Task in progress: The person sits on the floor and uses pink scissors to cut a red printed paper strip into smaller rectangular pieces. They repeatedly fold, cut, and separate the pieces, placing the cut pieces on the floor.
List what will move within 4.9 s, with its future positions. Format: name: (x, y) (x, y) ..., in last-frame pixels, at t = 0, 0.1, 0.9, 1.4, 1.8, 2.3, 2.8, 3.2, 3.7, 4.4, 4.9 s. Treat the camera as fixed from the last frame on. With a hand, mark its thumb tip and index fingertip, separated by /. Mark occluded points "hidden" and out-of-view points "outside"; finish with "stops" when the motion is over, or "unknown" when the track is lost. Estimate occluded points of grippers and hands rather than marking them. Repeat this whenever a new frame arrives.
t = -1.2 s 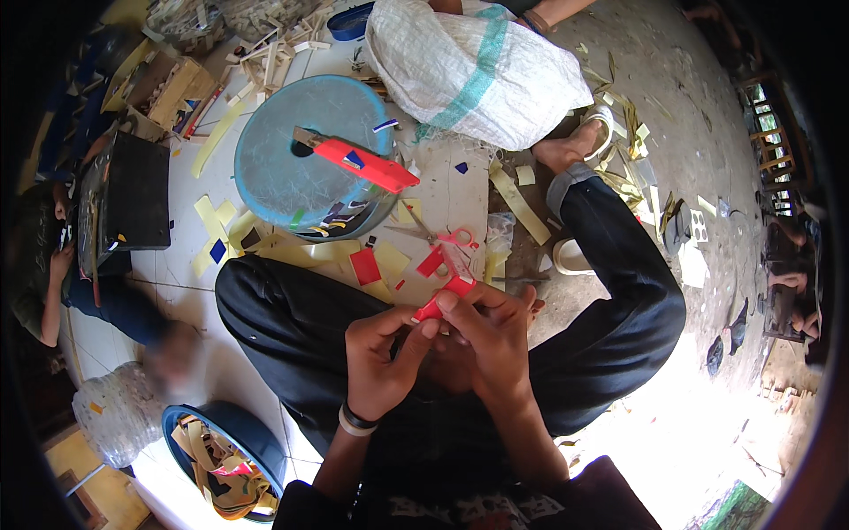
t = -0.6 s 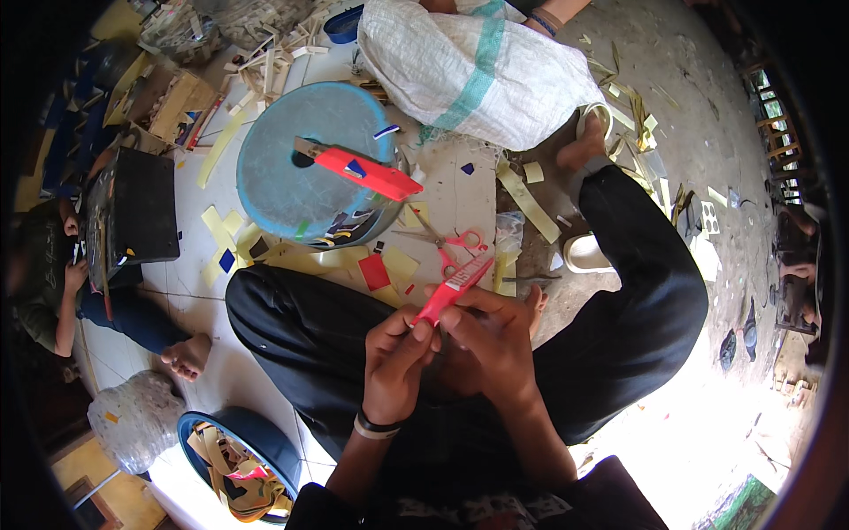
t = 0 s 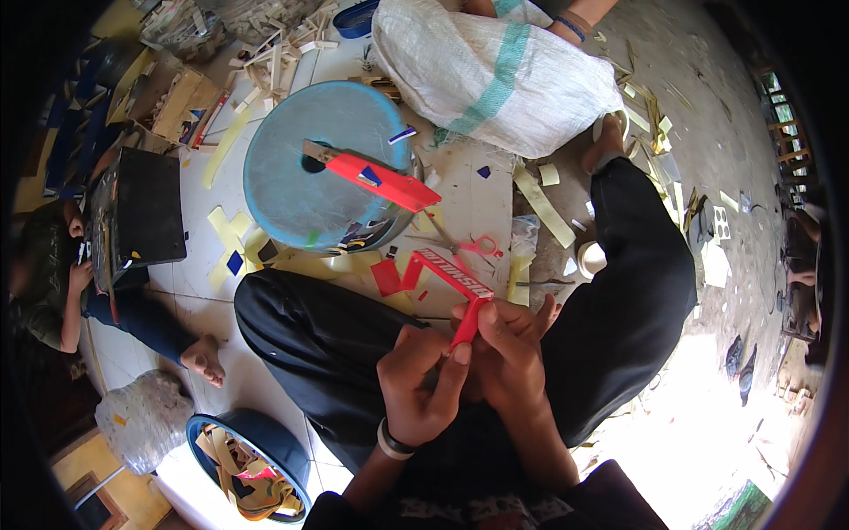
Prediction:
red printed paper strip: (458, 289) (454, 288) (402, 341) (379, 301) (385, 311) (379, 326) (415, 341) (422, 347) (424, 350) (404, 361) (419, 364)
pink scissors: (467, 246) (467, 246) (467, 246) (458, 257) (453, 264) (459, 346) (457, 372) (460, 375) (461, 379) (466, 381) (458, 390)
left hand: (466, 347)/(462, 354) (459, 352)/(451, 362) (396, 339)/(385, 326) (374, 309)/(359, 307) (381, 320)/(365, 315) (373, 336)/(368, 314) (414, 352)/(410, 331) (427, 358)/(420, 338) (428, 359)/(422, 343) (414, 368)/(408, 352) (427, 374)/(420, 355)
right hand: (489, 307)/(449, 309) (479, 302)/(451, 306) (461, 282)/(458, 274) (467, 274)/(472, 241) (461, 285)/(469, 263) (448, 379)/(453, 340) (433, 421)/(429, 369) (440, 423)/(431, 364) (442, 424)/(431, 357) (443, 428)/(435, 374) (437, 443)/(426, 379)

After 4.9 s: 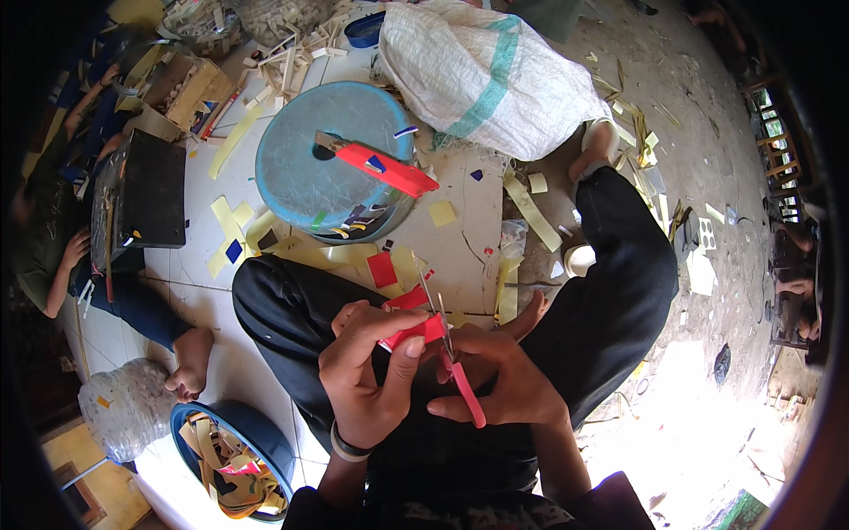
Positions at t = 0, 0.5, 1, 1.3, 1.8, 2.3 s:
red printed paper strip: (415, 329) (418, 332) (422, 335) (418, 332) (420, 331) (389, 324)
pink scissors: (452, 359) (455, 360) (457, 355) (456, 350) (456, 357) (452, 310)
left hand: (423, 339)/(417, 320) (424, 342)/(418, 323) (433, 346)/(427, 329) (426, 343)/(415, 323) (429, 339)/(421, 320) (392, 341)/(380, 327)
right hand: (431, 416)/(421, 351) (434, 417)/(423, 349) (440, 410)/(436, 364) (430, 404)/(430, 346) (432, 411)/(432, 352) (441, 343)/(465, 284)

